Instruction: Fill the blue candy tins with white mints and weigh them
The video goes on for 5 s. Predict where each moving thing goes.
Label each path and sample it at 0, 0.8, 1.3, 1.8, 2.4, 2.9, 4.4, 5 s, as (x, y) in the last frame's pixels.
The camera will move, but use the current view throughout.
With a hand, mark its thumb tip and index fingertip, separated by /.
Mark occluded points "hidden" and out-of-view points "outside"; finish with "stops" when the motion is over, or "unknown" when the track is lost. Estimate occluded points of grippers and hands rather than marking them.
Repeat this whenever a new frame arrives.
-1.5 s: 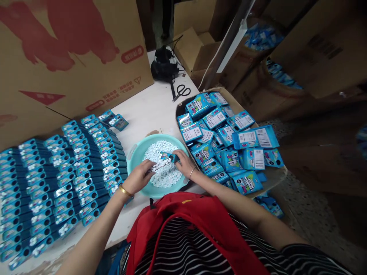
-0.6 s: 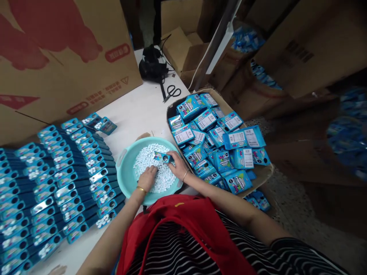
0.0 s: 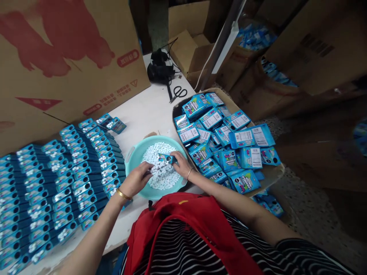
blue candy tin: (167, 159) (159, 156) (115, 129) stops
blue candy tin: hidden hidden (195, 157) (194, 145) (179, 155) (164, 163) (165, 160) (168, 155)
narrow metal scoop: (158, 166) (156, 154) (114, 126) (154, 154) (164, 175) (155, 165) (157, 165) (153, 154)
left hand: (152, 174)/(155, 169) (150, 158)/(151, 154) (115, 131)/(111, 127) (149, 161)/(154, 157) (160, 179)/(163, 173) (150, 172)/(155, 166) (151, 171)/(156, 168) (146, 161)/(151, 157)
right hand: (174, 163)/(168, 156) (168, 162)/(167, 151) (196, 160)/(190, 150) (198, 151)/(198, 140) (181, 162)/(184, 153) (174, 166)/(166, 161) (174, 165)/(168, 159) (174, 160)/(172, 154)

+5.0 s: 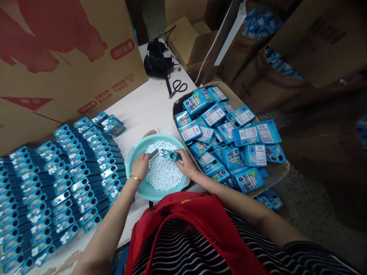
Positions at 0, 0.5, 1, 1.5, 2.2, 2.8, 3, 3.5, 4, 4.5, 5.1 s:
blue candy tin: (170, 155) (172, 153) (166, 161) (170, 156) (172, 155) (167, 161) (169, 158) (172, 154) (168, 161) (163, 162) (122, 125)
narrow metal scoop: (153, 154) (168, 176) (159, 166) (147, 154) (162, 176) (160, 164) (148, 155) (170, 174) (158, 167) (158, 157) (116, 120)
left hand: (147, 162)/(152, 157) (164, 181)/(170, 174) (154, 171)/(159, 165) (143, 162)/(147, 156) (160, 179)/(162, 173) (151, 172)/(157, 166) (145, 164)/(148, 157) (167, 180)/(172, 174) (153, 173)/(157, 169) (155, 172)/(156, 158) (119, 126)/(116, 123)
right hand: (176, 160)/(173, 154) (174, 157)/(175, 151) (176, 164)/(169, 159) (176, 161)/(173, 155) (174, 158)/(174, 153) (175, 165)/(169, 160) (175, 162)/(172, 156) (173, 158)/(173, 152) (176, 165)/(170, 160) (169, 167)/(167, 161) (192, 126)/(199, 122)

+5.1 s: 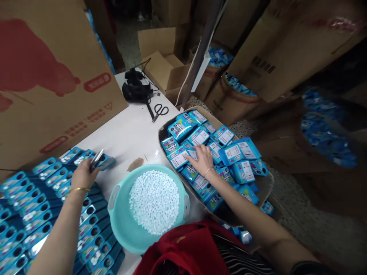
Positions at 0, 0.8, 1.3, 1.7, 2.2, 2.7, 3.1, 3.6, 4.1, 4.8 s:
blue candy tin: (105, 163) (108, 172) stops
blue candy tin: (193, 155) (195, 184) (191, 263) (186, 221) (169, 204) (169, 204) (174, 193) (173, 194) (167, 203) (169, 190)
narrow metal scoop: (97, 158) (156, 193) (157, 203) (159, 212) (159, 218) (153, 201) (157, 201) (162, 220) (165, 209) (161, 204)
left hand: (102, 164)/(97, 161) (147, 206)/(154, 196) unknown
right hand: (184, 155)/(190, 149) (198, 181)/(194, 173) (197, 250)/(180, 241) (187, 237)/(179, 222) (177, 210)/(171, 201) (178, 207)/(170, 199) (177, 201)/(176, 191) (176, 202)/(175, 191) (176, 205)/(167, 198) (173, 197)/(172, 188)

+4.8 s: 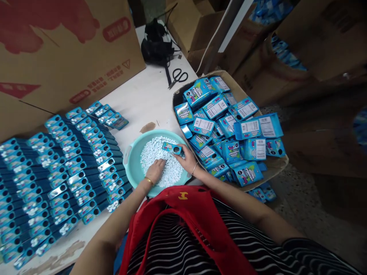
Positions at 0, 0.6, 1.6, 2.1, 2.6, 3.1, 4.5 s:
blue candy tin: (173, 149) (169, 153) (172, 148) (170, 150) (167, 156) (170, 146) (168, 152)
narrow metal scoop: (164, 162) (158, 168) (157, 169) (157, 170) (164, 158) (164, 155) (147, 158)
left hand: (161, 167)/(167, 161) (155, 174)/(159, 166) (163, 171)/(170, 166) (158, 175)/(159, 169) (155, 166)/(161, 163) (159, 163)/(165, 159) (147, 167)/(149, 160)
right hand: (175, 154)/(176, 148) (176, 158)/(172, 151) (173, 153)/(175, 146) (174, 155)/(172, 148) (175, 160)/(168, 153) (172, 151)/(173, 144) (174, 156)/(171, 150)

